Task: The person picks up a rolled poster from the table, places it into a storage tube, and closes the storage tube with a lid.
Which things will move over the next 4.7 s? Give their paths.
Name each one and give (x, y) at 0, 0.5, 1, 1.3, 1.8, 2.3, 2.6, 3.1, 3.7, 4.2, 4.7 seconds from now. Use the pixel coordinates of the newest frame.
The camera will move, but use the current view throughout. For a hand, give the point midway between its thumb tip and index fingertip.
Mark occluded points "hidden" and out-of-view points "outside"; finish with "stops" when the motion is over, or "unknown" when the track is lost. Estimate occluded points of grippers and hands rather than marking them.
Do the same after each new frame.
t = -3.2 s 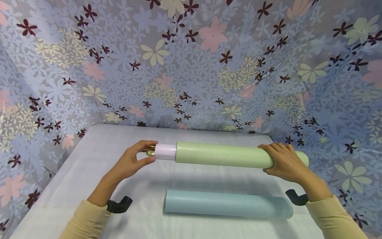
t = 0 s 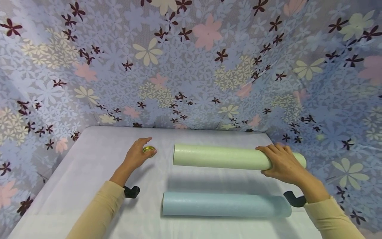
round gold lid: (149, 151) (149, 151) (148, 151) (146, 151) (148, 151) (149, 150) (147, 150) (143, 151) (138, 149) (133, 147) (130, 147)
left hand: (159, 144) (159, 146) (157, 149) (157, 149) (157, 150) (158, 149) (157, 149) (153, 149) (151, 146) (149, 144) (151, 142)

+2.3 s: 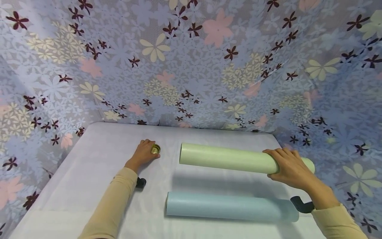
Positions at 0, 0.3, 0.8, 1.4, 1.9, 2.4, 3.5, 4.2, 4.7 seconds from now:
round gold lid: (155, 149) (154, 150) (150, 150) (146, 148) (143, 147) (143, 146) (157, 149) (170, 155) (178, 158)
left hand: (162, 148) (161, 148) (158, 148) (156, 145) (154, 143) (156, 140) (167, 142) (176, 147) (182, 150)

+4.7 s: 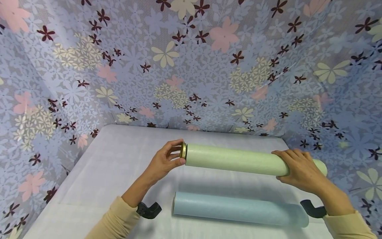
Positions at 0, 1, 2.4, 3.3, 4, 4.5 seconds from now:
light green storage tube: (255, 162) (254, 162) (255, 160) (253, 160) (252, 165) (248, 167)
left hand: (189, 150) (193, 150) (195, 149) (199, 147) (204, 162) (204, 164)
right hand: (278, 165) (277, 164) (278, 163) (275, 163) (270, 166) (266, 168)

